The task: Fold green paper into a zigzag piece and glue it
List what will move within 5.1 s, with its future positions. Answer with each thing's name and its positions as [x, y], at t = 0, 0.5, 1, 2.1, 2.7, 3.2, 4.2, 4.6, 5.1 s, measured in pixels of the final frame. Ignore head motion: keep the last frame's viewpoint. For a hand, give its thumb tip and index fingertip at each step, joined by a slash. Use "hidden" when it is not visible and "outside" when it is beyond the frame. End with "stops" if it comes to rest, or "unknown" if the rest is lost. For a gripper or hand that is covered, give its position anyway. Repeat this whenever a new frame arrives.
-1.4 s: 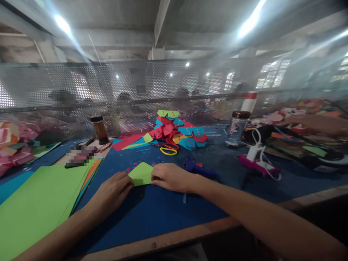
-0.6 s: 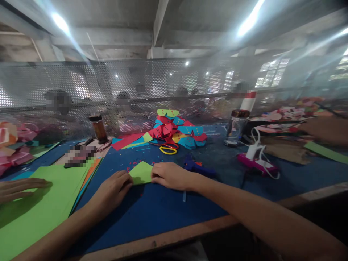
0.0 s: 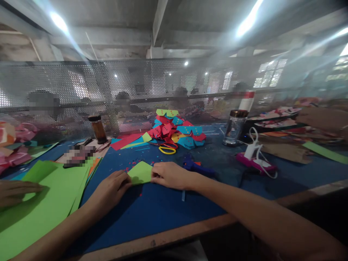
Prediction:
left hand: [130, 182]/[129, 187] [128, 182]/[128, 186] [129, 182]/[128, 186] [129, 181]/[125, 185] [128, 181]/[123, 186] [127, 181]/[122, 185] [123, 182]/[122, 184] [121, 182]/[121, 184] [120, 183]/[121, 184]
right hand: [152, 180]/[155, 179] [152, 181]/[155, 179] [152, 180]/[156, 179] [153, 179]/[157, 178] [154, 179]/[159, 178] [156, 179]/[160, 178] [159, 178]/[161, 177] [161, 178]/[162, 177] [165, 177]/[163, 178]

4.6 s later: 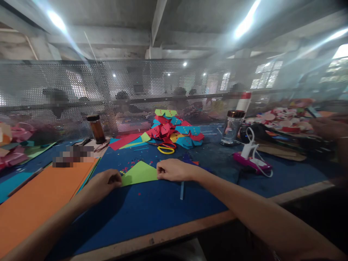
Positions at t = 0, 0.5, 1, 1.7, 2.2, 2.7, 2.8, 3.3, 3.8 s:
left hand: [120, 182]/[120, 184] [119, 182]/[120, 184] [115, 183]/[118, 184] [110, 186]/[117, 185] [110, 188]/[121, 188] [120, 185]/[127, 187] [121, 185]/[128, 187] [125, 185]/[137, 183] [130, 188]/[143, 183]
right hand: [159, 178]/[160, 176] [164, 177]/[161, 177] [166, 177]/[162, 176] [172, 173]/[162, 177] [172, 173]/[161, 177] [162, 176]/[158, 178] [159, 177]/[157, 178] [154, 178]/[153, 178] [148, 179]/[151, 177]

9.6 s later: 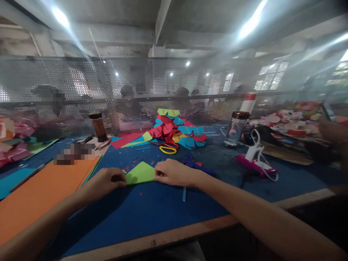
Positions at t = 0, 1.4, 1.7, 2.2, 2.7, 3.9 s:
left hand: [126, 183]/[124, 185] [119, 182]/[114, 183] [116, 183]/[114, 183] [113, 185]/[123, 186] [127, 182]/[135, 183] [124, 184]/[145, 181]
right hand: [156, 180]/[159, 179] [155, 178]/[160, 176] [157, 178]/[159, 176] [160, 177]/[159, 177] [161, 176]/[159, 178] [149, 182]/[144, 182]

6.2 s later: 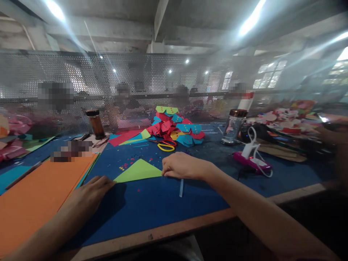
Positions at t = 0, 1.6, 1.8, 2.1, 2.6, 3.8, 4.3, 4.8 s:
left hand: [103, 189]/[117, 185] [123, 182]/[125, 186] [127, 180]/[127, 184] [126, 179]/[127, 183] [125, 178]/[127, 181] [123, 177]/[126, 182] [120, 182]/[125, 186] [127, 183]/[133, 182]
right hand: [167, 174]/[164, 177] [155, 176]/[159, 177] [154, 177]/[158, 176] [152, 176]/[155, 175] [154, 176]/[155, 176] [160, 172]/[156, 174] stops

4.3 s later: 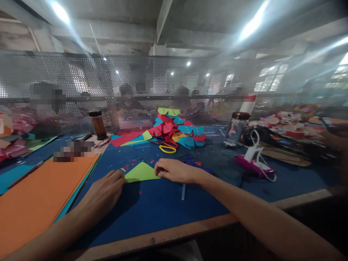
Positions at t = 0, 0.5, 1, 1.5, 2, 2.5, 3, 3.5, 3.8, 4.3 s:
left hand: [122, 183]/[126, 187] [129, 184]/[134, 183] [133, 186]/[139, 180] [133, 186]/[140, 181] [135, 187]/[141, 181] [136, 176]/[140, 179] [136, 177]/[140, 177] [139, 176]/[140, 178] [137, 178]/[139, 178] [126, 179]/[127, 180]
right hand: [161, 174]/[157, 175] [160, 174]/[157, 176] [151, 179]/[145, 179] [152, 180]/[144, 180] [152, 180]/[147, 180] [148, 176]/[144, 175] [147, 177]/[145, 176] [149, 177]/[146, 176] [154, 177]/[151, 177] [163, 176]/[160, 175]

